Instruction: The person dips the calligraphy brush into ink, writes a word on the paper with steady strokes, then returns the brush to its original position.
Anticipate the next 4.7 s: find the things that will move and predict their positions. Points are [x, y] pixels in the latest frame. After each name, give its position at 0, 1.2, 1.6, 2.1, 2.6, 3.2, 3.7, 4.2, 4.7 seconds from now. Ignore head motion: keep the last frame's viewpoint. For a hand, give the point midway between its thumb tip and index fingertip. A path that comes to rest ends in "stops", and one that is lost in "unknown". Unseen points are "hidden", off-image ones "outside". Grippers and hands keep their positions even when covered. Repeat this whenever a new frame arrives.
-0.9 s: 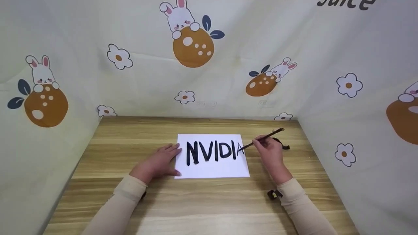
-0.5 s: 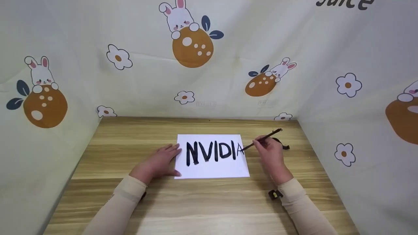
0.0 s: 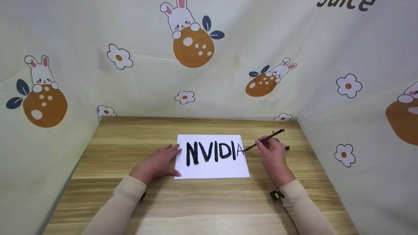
dark brown calligraphy brush: [264, 140] [268, 137] [267, 138] [276, 139] [286, 138] stops
right hand: [253, 144] [259, 137] [264, 133] [272, 136] [281, 134] [282, 135] [281, 139] stops

